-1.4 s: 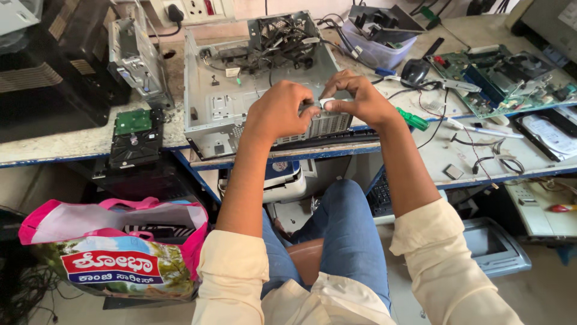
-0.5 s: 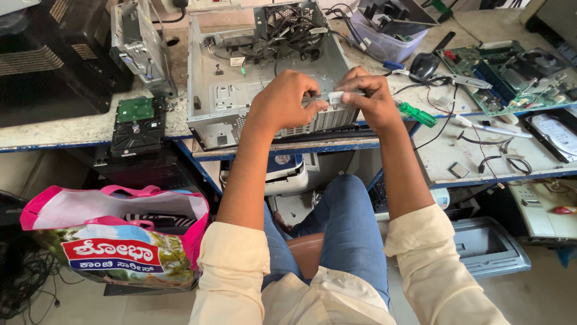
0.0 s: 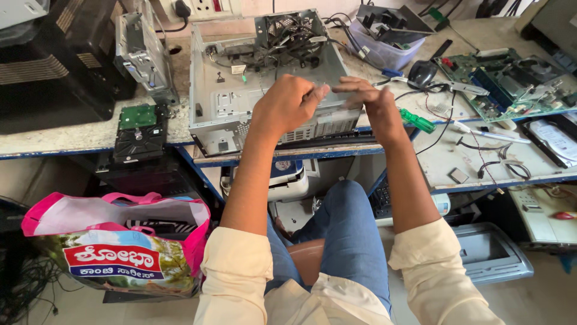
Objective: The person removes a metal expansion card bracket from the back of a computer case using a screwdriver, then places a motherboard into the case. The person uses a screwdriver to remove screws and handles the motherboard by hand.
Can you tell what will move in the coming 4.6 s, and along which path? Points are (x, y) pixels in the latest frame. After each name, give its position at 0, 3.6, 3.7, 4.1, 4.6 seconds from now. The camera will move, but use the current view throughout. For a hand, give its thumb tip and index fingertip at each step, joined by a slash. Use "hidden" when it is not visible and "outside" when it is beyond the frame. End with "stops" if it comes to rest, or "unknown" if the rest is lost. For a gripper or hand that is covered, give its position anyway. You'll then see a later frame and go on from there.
silver metal retaining bracket: hidden (129, 170) (152, 164) (318, 124) (345, 114)
left hand: (327, 90)/(308, 106) (178, 175)/(180, 171) (160, 182)/(158, 177) (304, 149)/(314, 135) (346, 127)/(344, 128)

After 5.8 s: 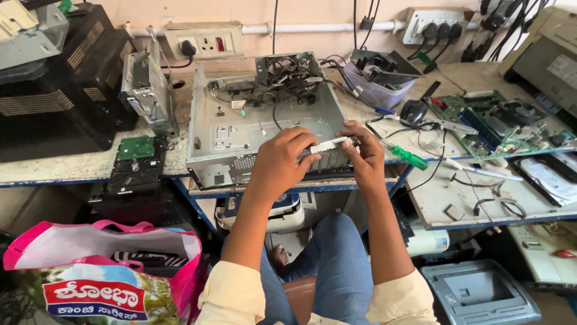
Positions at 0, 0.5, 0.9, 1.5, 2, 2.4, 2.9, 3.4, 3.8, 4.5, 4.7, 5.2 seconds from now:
silver metal retaining bracket: (330, 145) (338, 152) (333, 149) (325, 145) (320, 142) (320, 142) (320, 142) (333, 146) (339, 146) stops
green-handled screwdriver: (403, 154) (403, 154) (403, 154) (403, 154) (403, 154) (403, 154) (403, 154) (403, 154) (403, 154) (403, 154) (403, 151) (429, 166)
black cable with white tag: (395, 127) (395, 127) (395, 127) (395, 127) (395, 127) (395, 127) (395, 127) (395, 127) (395, 127) (395, 127) (395, 127) (417, 142)
left hand: (320, 158)/(314, 143) (318, 157)/(315, 149) (315, 155)/(309, 156) (301, 153)/(309, 129) (299, 157)/(313, 133) (305, 159)/(316, 132) (311, 158)/(315, 134) (310, 159)/(318, 141) (324, 155)/(325, 135) (333, 153)/(331, 133) (334, 159)/(334, 134) (332, 158)/(331, 135)
right hand: (342, 144)/(343, 134) (356, 156)/(359, 146) (360, 152)/(358, 155) (357, 140)/(339, 121) (340, 150)/(325, 139) (344, 154)/(321, 138) (343, 153)/(324, 138) (368, 142)/(365, 134) (352, 167)/(359, 153) (359, 169)/(368, 153) (396, 158)/(403, 148) (422, 169)/(416, 164)

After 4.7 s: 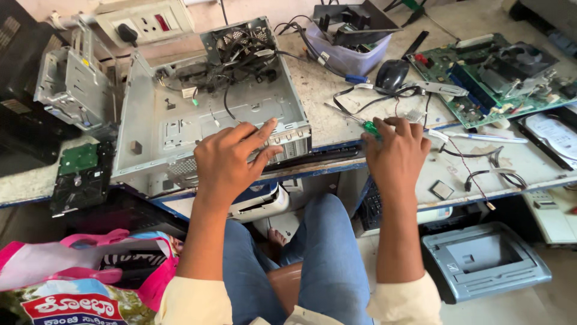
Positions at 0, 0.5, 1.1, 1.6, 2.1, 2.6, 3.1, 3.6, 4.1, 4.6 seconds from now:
green-handled screwdriver: (370, 127) (404, 140) (362, 89) (366, 129) (355, 130) (350, 132) (342, 142) (358, 143) (337, 106) (336, 109)
black cable with white tag: (361, 97) (391, 110) (353, 97) (327, 89) stops
left hand: (280, 152)/(274, 122) (278, 150)/(271, 124) (278, 148)/(269, 126) (279, 149)/(270, 125) (282, 149)/(275, 125) (281, 146)/(275, 126) (281, 146)/(274, 125) (280, 144)/(273, 123) (276, 158)/(265, 115) (259, 156)/(262, 122)
right hand: (365, 134)/(374, 121) (398, 143)/(392, 137) (361, 92)/(359, 80) (375, 123)/(376, 116) (362, 129)/(358, 123) (354, 129)/(354, 123) (356, 137)/(363, 130) (370, 142)/(362, 144) (339, 90)/(342, 89) (332, 93)/(335, 93)

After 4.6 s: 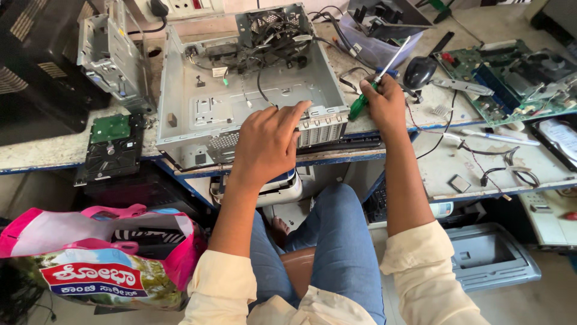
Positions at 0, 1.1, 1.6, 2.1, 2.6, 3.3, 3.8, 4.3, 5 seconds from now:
green-handled screwdriver: (364, 99) (361, 99) (360, 100) (358, 101) (359, 101) (357, 102) (354, 109) (347, 101) (347, 101)
left hand: (296, 135)/(306, 101) (305, 145)/(310, 110) (305, 129)/(300, 102) (306, 142)/(302, 101) (303, 143)/(303, 100) (298, 126)/(300, 97) (296, 129)/(302, 99) (304, 109)/(288, 124) (292, 117)/(303, 100)
right hand: (362, 83)/(364, 83) (353, 88)/(359, 88) (353, 87)/(358, 86) (353, 87)/(359, 85) (352, 88)/(359, 85) (352, 88)/(357, 87) (349, 95)/(356, 80) (365, 79)/(360, 78) (320, 129)/(312, 119)

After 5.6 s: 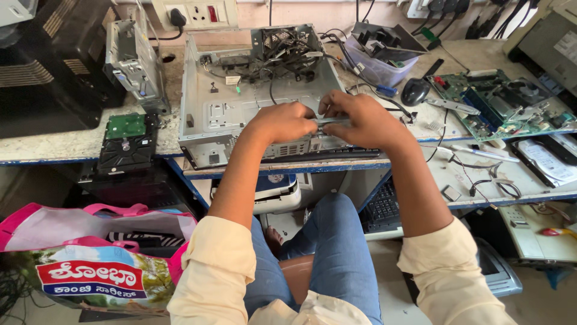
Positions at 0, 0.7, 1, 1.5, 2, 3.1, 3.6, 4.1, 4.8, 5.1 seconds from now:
left hand: (312, 128)/(310, 124) (321, 127)/(314, 130) (324, 111)/(321, 121) (324, 113)/(316, 123) (325, 114)/(322, 122) (331, 113)/(329, 117) (332, 114)/(329, 119) (330, 115)/(323, 120) stops
right hand: (329, 131)/(325, 108) (331, 152)/(329, 118) (329, 148)/(330, 118) (332, 147)/(331, 118) (329, 148)/(331, 118) (346, 147)/(339, 121) (346, 144)/(347, 117) (348, 150)/(346, 116) (338, 141)/(343, 108) (334, 153)/(345, 113)

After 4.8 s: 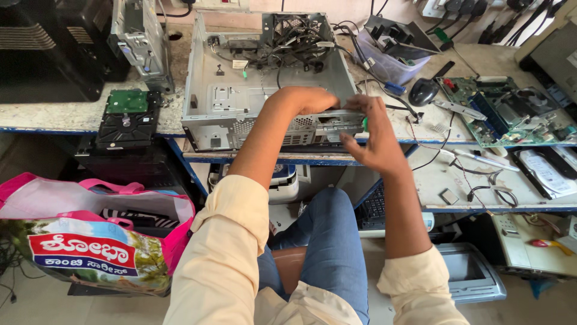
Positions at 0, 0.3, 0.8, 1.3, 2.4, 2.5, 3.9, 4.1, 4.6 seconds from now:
perforated metal slot cover: hidden hidden hidden hidden (357, 85) (358, 88) (477, 171) (466, 189) (453, 186)
left hand: (336, 107)/(329, 111) (334, 103)/(327, 110) (340, 102)/(328, 110) (335, 105)/(325, 106) (347, 82)/(346, 82) (347, 85)/(348, 82) (346, 103)/(352, 78) (347, 102)/(350, 84) (347, 98)/(350, 90)
right hand: (344, 133)/(352, 100) (339, 146)/(355, 106) (333, 130)/(358, 110) (336, 140)/(356, 107) (352, 99)/(358, 77) (355, 101)/(362, 81) (463, 175)/(468, 162) (463, 193)/(466, 182) (481, 144)/(481, 139)

